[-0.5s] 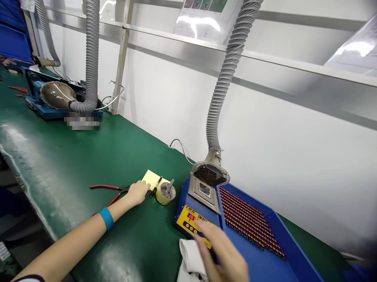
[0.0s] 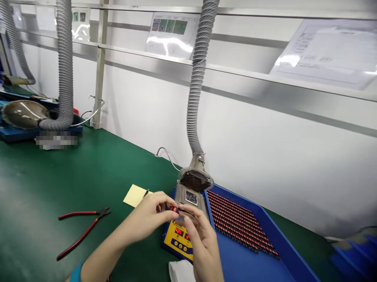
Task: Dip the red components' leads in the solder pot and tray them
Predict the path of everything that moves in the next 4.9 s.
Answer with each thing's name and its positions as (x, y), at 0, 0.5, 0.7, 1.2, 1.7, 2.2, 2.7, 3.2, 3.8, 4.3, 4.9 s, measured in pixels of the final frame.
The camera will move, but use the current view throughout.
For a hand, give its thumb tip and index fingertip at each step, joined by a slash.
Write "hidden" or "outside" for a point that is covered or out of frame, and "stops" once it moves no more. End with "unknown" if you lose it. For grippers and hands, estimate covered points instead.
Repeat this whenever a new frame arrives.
red coil component with metal leads: (174, 210) (189, 216) (180, 217) (188, 219) (188, 235) (187, 233) (188, 235) (184, 227) (178, 223) (180, 229) hidden
left hand: (174, 212)/(177, 212) (195, 205)/(191, 210) (176, 189)/(172, 194) (201, 233)/(200, 204) (201, 256)/(203, 213) (197, 251)/(201, 213) (194, 251)/(202, 215) (196, 231)/(200, 213) (194, 222)/(193, 233) (191, 226)/(192, 240) (190, 230)/(195, 244)
right hand: (187, 217)/(182, 210) (192, 217)/(192, 215) (188, 218)/(187, 216) (212, 226)/(204, 217) (222, 222)/(214, 232) (199, 223)/(195, 232) (198, 225)/(194, 233) (199, 226)/(195, 231) (195, 225)/(195, 233) (197, 232)/(192, 228) (200, 225)/(195, 241)

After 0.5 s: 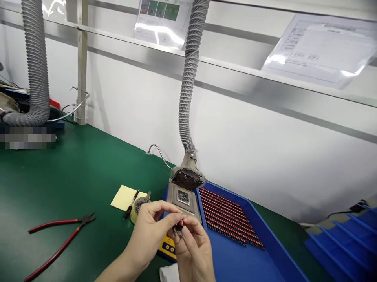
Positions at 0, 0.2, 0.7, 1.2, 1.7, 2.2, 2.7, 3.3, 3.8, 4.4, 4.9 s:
red coil component with metal leads: (180, 224) (170, 225) (179, 228) (179, 246) (178, 244) (178, 245) (174, 237) (167, 233) (170, 241) hidden hidden
left hand: (187, 212)/(183, 217) (165, 195)/(161, 200) (193, 247)/(192, 209) (194, 272)/(195, 218) (189, 265)/(193, 218) (186, 265)/(194, 221) (187, 242)/(192, 218) (185, 232)/(184, 244) (183, 236)/(184, 252) (182, 241)/(187, 257) (182, 243)/(187, 260)
right hand: (183, 227)/(184, 222) (178, 228)/(178, 223) (205, 234)/(196, 223) (216, 229)/(207, 241) (191, 232)/(186, 243) (190, 235)/(185, 244) (191, 234)/(187, 241) (187, 234)/(187, 243) (189, 242)/(183, 239) (192, 235)/(187, 254) (194, 237)/(187, 258)

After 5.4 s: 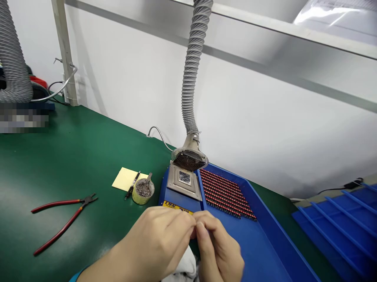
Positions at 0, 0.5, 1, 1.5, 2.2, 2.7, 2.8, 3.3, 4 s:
red coil component with metal leads: hidden hidden (176, 228) (175, 229) (175, 229) (174, 228) (172, 227) (183, 209) (170, 211)
left hand: (189, 223)/(194, 238) (191, 224)/(195, 239) (189, 220)/(193, 233) (190, 222)/(192, 237) (189, 226)/(195, 244) (194, 226)/(191, 240) (192, 223)/(190, 238) (192, 221)/(197, 194) (165, 183)/(163, 176)
right hand: (197, 221)/(192, 235) (199, 220)/(194, 233) (196, 224)/(192, 225) (197, 225)/(195, 224) (208, 219)/(200, 243) (219, 221)/(213, 231) (228, 219)/(221, 229) (191, 213)/(185, 197) (175, 210)/(176, 207)

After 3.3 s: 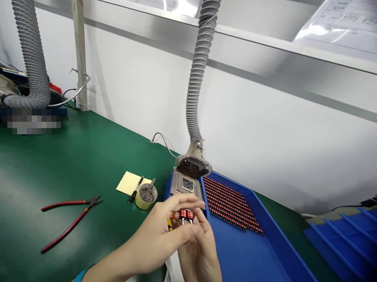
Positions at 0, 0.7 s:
red coil component with metal leads: (186, 215) (174, 215)
left hand: (195, 227)/(201, 200) (171, 187)/(169, 181)
right hand: (194, 219)/(188, 203) (179, 215)/(180, 213)

